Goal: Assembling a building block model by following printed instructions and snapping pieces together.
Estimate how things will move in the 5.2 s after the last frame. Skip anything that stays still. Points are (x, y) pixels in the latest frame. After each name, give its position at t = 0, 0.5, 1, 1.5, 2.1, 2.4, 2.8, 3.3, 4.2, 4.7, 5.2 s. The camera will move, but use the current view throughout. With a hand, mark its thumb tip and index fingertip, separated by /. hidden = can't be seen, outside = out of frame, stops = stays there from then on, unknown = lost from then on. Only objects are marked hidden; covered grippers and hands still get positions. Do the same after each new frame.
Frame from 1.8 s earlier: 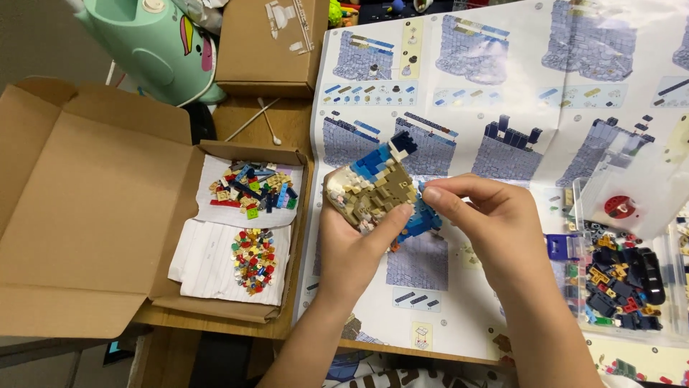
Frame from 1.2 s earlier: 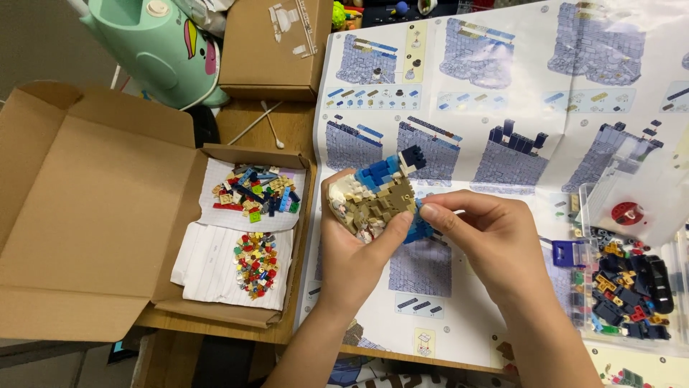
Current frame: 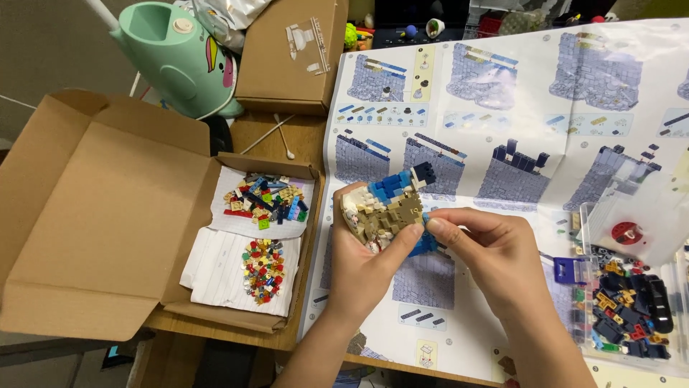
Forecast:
tan, blue and white block model: (390, 211) (391, 212) (397, 216) (398, 216) (400, 218) (402, 219) (403, 220) (398, 217) (389, 210) (383, 212) (374, 216)
left hand: (415, 229)/(376, 193) (415, 230)/(376, 194) (420, 235)/(385, 198) (419, 236)/(383, 194) (419, 235)/(384, 199) (421, 237)/(386, 202) (422, 240)/(387, 200) (418, 236)/(381, 201) (412, 222)/(394, 187) (397, 225)/(392, 201) (382, 223)/(369, 194)
right hand: (433, 224)/(427, 218) (432, 226)/(428, 219) (435, 232)/(427, 223) (435, 232)/(430, 224) (438, 233)/(435, 221) (438, 236)/(439, 222) (441, 237)/(439, 222) (435, 235)/(436, 221) (445, 218)/(423, 207) (435, 217)/(380, 219) (407, 219)/(373, 202)

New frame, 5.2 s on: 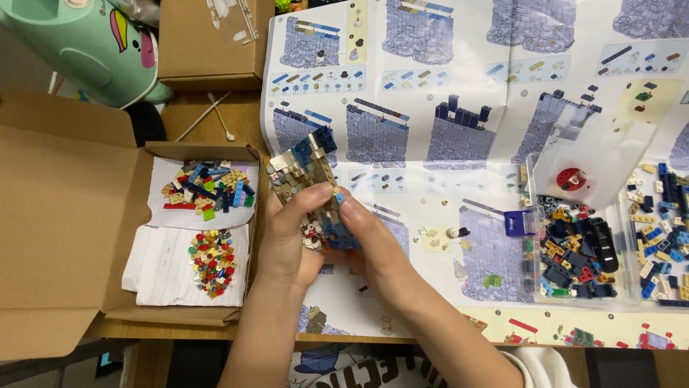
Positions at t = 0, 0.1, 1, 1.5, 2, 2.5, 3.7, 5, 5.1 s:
tan, blue and white block model: (314, 194) (312, 194) (324, 192) (335, 194) (337, 196) (338, 193) (341, 194) (339, 173) (339, 173)
left hand: (327, 201)/(313, 171) (327, 199)/(315, 167) (342, 189)/(317, 162) (351, 193)/(332, 168) (354, 196)/(334, 166) (355, 197)/(329, 167) (358, 201)/(330, 172) (310, 181)/(343, 165) (309, 181)/(346, 165)
right hand: (332, 194)/(314, 180) (326, 192)/(310, 181) (450, 211)/(452, 208) (408, 183)/(408, 182) (386, 186)/(385, 181) (381, 191)/(379, 190) (382, 201)/(378, 195) (354, 220)/(365, 144) (355, 223)/(372, 134)

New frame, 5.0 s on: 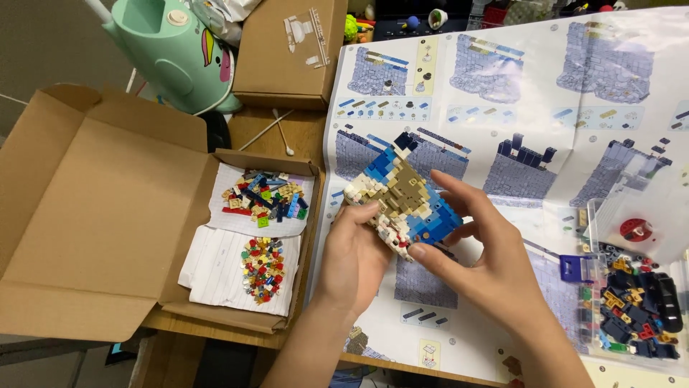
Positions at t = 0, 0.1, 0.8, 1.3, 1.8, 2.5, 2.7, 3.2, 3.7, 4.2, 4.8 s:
tan, blue and white block model: (403, 199) (403, 200) (405, 211) (403, 215) (408, 199) (420, 203) (418, 207) (427, 217) stops
left hand: (375, 204)/(404, 191) (374, 203)/(406, 192) (367, 199)/(406, 184) (368, 198)/(402, 188) (358, 190)/(398, 172) (382, 206)/(388, 185) (390, 203)/(389, 184) (396, 206)/(393, 198) (397, 208)/(403, 189) (397, 207)/(400, 185) (395, 208)/(379, 187)
right hand: (415, 247)/(432, 174) (416, 250)/(441, 165) (405, 266)/(421, 176) (395, 274)/(417, 174) (407, 263)/(443, 180) (460, 240)/(472, 168) (455, 241)/(463, 172) (485, 211)/(469, 193) (483, 210)/(469, 200) stops

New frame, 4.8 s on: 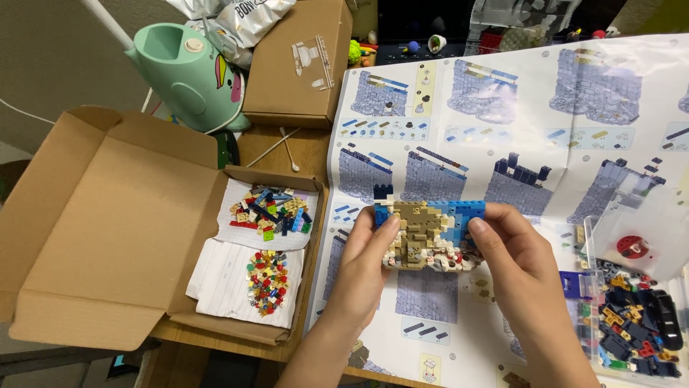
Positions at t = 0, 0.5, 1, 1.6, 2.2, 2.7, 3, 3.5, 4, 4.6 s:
tan, blue and white block model: (428, 234) (431, 225) (406, 210) (405, 239) (400, 247) (400, 241) (406, 249) (398, 247) stops
small white block figure: hidden hidden hidden (505, 285) (505, 285) (505, 285) (505, 285) (505, 285) (498, 291) (470, 295)
left hand: (394, 222)/(380, 201) (412, 229)/(413, 203) (390, 221)/(357, 202) (408, 264)/(349, 220) (406, 273)/(371, 224) (402, 265)/(375, 234) (394, 259)/(355, 217) (406, 267)/(336, 219) (468, 323)/(461, 285) (452, 307)/(453, 292)
right hand: (478, 224)/(466, 214) (484, 222)/(478, 206) (535, 229)/(529, 208) (502, 296)/(493, 267) (486, 287)/(475, 272) (493, 301)/(483, 262) (494, 304)/(484, 260) (506, 302)/(493, 257) (500, 303)/(518, 261) (491, 310)/(507, 272)

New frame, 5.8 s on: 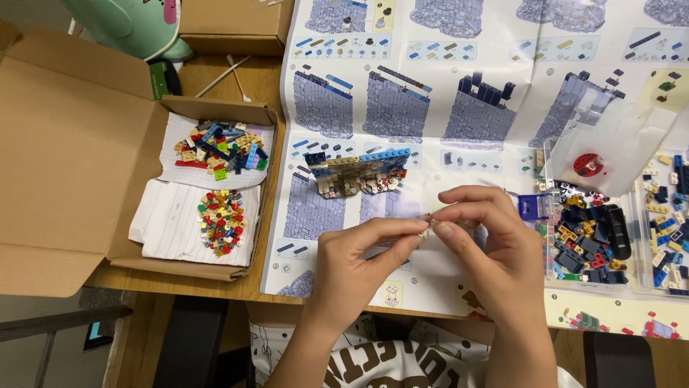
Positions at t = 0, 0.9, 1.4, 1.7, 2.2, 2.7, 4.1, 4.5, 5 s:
small white block figure: (428, 224) (426, 241) (437, 224) (447, 195) (439, 200) (436, 205) (438, 199) (431, 189) (395, 163)
left hand: (417, 242)/(423, 222) (423, 251)/(413, 222) (432, 234)/(433, 214) (437, 206)/(443, 181) (429, 206)/(434, 185) (423, 210)/(431, 191) (432, 208)/(430, 185) (424, 200)/(422, 176) (390, 175)/(390, 158)
right hand: (441, 223)/(436, 221) (438, 234)/(430, 230) (452, 219)/(443, 218) (460, 191)/(451, 186) (449, 193)/(441, 191) (443, 201)/(435, 198) (452, 197)/(445, 194) (448, 187)/(439, 183) (427, 223)/(422, 211)

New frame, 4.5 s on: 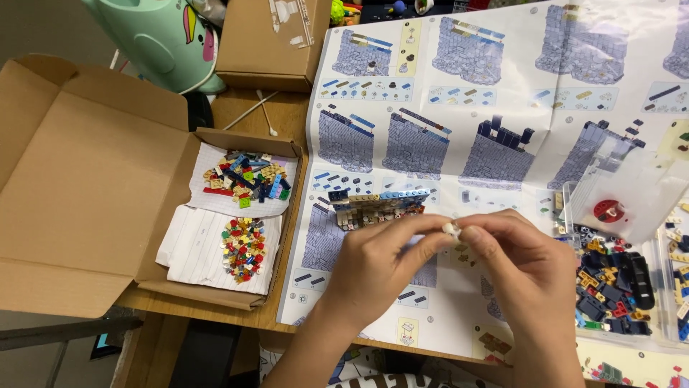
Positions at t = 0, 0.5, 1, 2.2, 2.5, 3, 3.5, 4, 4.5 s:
small white block figure: (450, 230) (415, 205) (456, 233) (453, 236) (459, 238) (462, 242) (454, 240) (453, 234) (448, 242)
left hand: (444, 244)/(443, 220) (412, 219)/(411, 200) (448, 249)/(451, 227) (448, 251)/(448, 225) (452, 251)/(455, 231) (456, 255)/(456, 236) (454, 250)/(443, 245) (450, 244)/(442, 243) (449, 253)/(435, 256)
right hand: (468, 231)/(459, 225) (445, 261)/(440, 249) (484, 241)/(482, 228) (468, 241)/(463, 233) (470, 244)/(465, 235) (474, 247)/(470, 239) (467, 246)/(462, 241) (468, 244)/(461, 233) (464, 245)/(459, 242)

